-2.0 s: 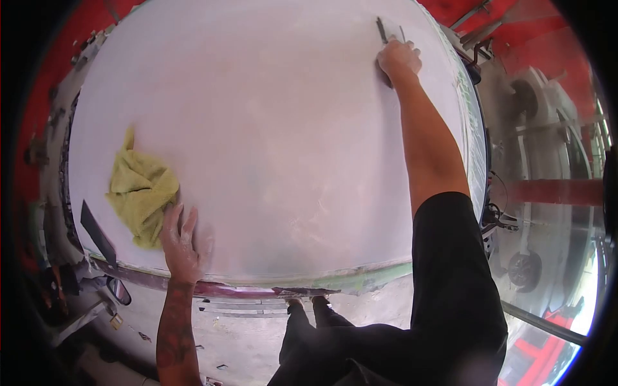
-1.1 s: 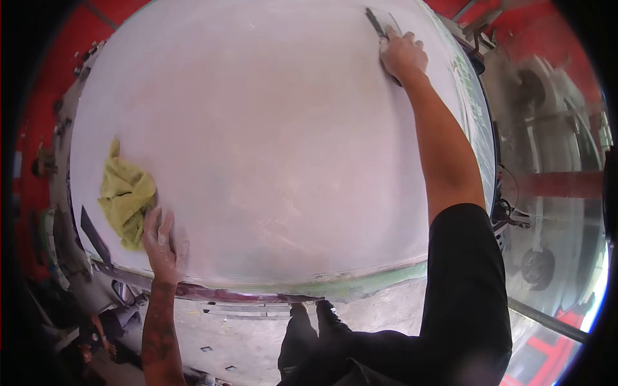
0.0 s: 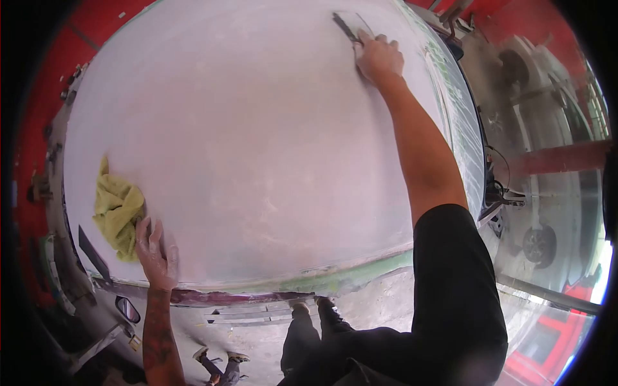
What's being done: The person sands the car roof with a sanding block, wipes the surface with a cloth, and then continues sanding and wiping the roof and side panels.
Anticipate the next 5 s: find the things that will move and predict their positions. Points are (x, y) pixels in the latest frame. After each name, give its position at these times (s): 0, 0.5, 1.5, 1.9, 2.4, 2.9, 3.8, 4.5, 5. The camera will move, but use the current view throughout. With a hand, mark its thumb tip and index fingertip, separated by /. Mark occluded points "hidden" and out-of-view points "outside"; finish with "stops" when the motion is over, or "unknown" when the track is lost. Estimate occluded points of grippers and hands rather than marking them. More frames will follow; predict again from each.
long grey sanding block: (367, 44) (337, 43) (311, 57) (311, 83) (318, 52) (330, 28) (309, 47) (266, 43) (257, 39)
right hand: (358, 45)/(360, 33) (329, 48)/(330, 34) (314, 74)/(308, 53) (321, 102)/(310, 80) (325, 67)/(315, 48) (325, 37)/(324, 23) (312, 62)/(307, 43) (264, 54)/(260, 38) (254, 52)/(253, 35)

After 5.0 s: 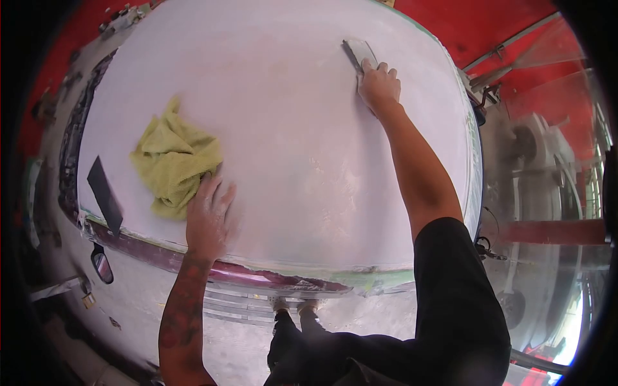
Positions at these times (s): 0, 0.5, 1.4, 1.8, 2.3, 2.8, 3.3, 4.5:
long grey sanding block: (368, 68) (366, 80) (329, 184) (351, 198) (392, 210) (421, 215) (434, 213) (462, 185)
right hand: (362, 76)/(365, 62) (360, 93)/(362, 77) (329, 208)/(333, 184) (338, 220)/(348, 201) (387, 229)/(400, 213) (413, 234)/(425, 218) (426, 228)/(438, 214) (455, 193)/(463, 183)

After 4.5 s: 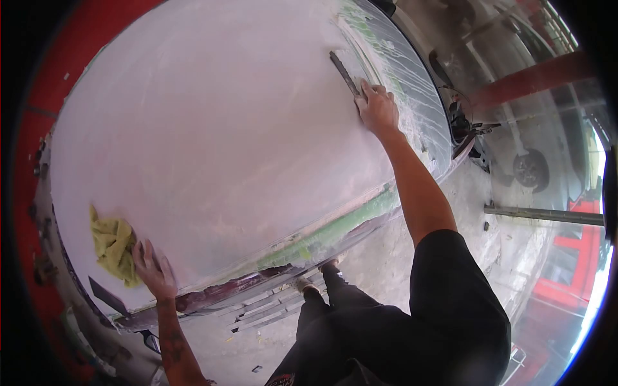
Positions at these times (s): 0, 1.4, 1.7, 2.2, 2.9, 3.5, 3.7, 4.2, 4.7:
long grey sanding block: (362, 85) (329, 50) (319, 68) (323, 61) (318, 24) (309, 20) (204, 48) (239, 31) (255, 32)
right hand: (358, 99)/(362, 83) (326, 64)/(330, 48) (321, 87)/(320, 66) (320, 71)/(322, 52) (309, 31)/(313, 23) (294, 22)/(301, 18) (198, 49)/(202, 45) (234, 37)/(237, 30) (250, 38)/(253, 29)

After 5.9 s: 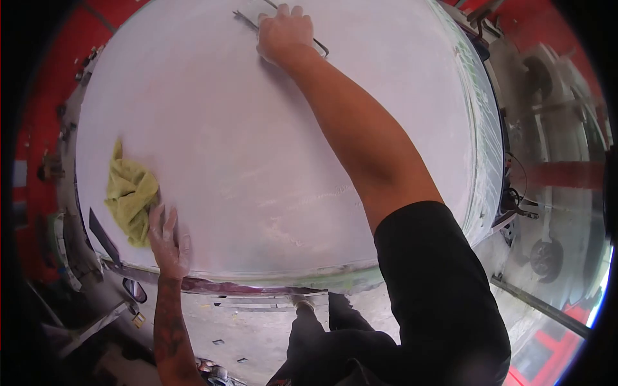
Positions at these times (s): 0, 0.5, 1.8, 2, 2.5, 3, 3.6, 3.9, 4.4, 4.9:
long grey sanding block: (278, 29) (321, 20) (235, 129) (406, 97) (367, 146) (344, 180) (437, 157) (399, 193) (417, 186) (375, 167)
right hand: (267, 31)/(266, 24) (309, 20)/(315, 14) (239, 140)/(230, 114) (396, 104)/(405, 88) (359, 166)/(364, 140) (337, 202)/(338, 178) (428, 169)/(438, 151) (392, 217)/(404, 192) (407, 211)/(417, 188) (378, 190)/(379, 165)

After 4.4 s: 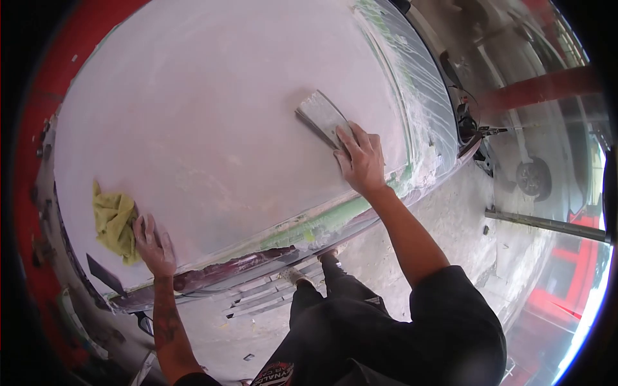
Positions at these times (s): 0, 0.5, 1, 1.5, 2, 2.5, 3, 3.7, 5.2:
long grey sanding block: (337, 129) (290, 125) (258, 115) (202, 59) (231, 26) (323, 29) (238, 67) (322, 118) (393, 123)
right hand: (338, 155)/(336, 130) (301, 144)/(291, 122) (271, 134)/(255, 114) (203, 66)/(193, 54) (222, 31)/(223, 22) (303, 30)/(308, 15) (235, 80)/(228, 61) (314, 136)/(322, 114) (383, 138)/(391, 120)

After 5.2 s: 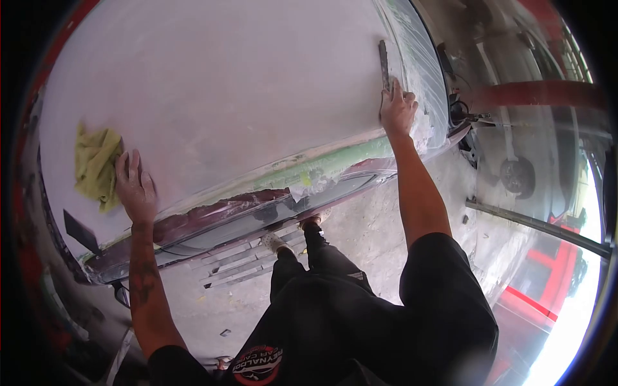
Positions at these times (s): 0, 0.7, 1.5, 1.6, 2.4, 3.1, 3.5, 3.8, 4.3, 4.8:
long grey sanding block: (395, 82) (360, 66) (177, 97) (176, 99) (215, 56) (202, 137) (217, 149) (230, 39) (219, 25) (188, 13)
right hand: (385, 95)/(393, 79) (344, 80)/(353, 61) (180, 120)/(168, 97) (187, 116)/(171, 95) (227, 74)/(209, 61) (229, 136)/(202, 134) (238, 145)/(215, 134) (241, 55)/(231, 38) (226, 43)/(218, 27) (200, 27)/(186, 19)

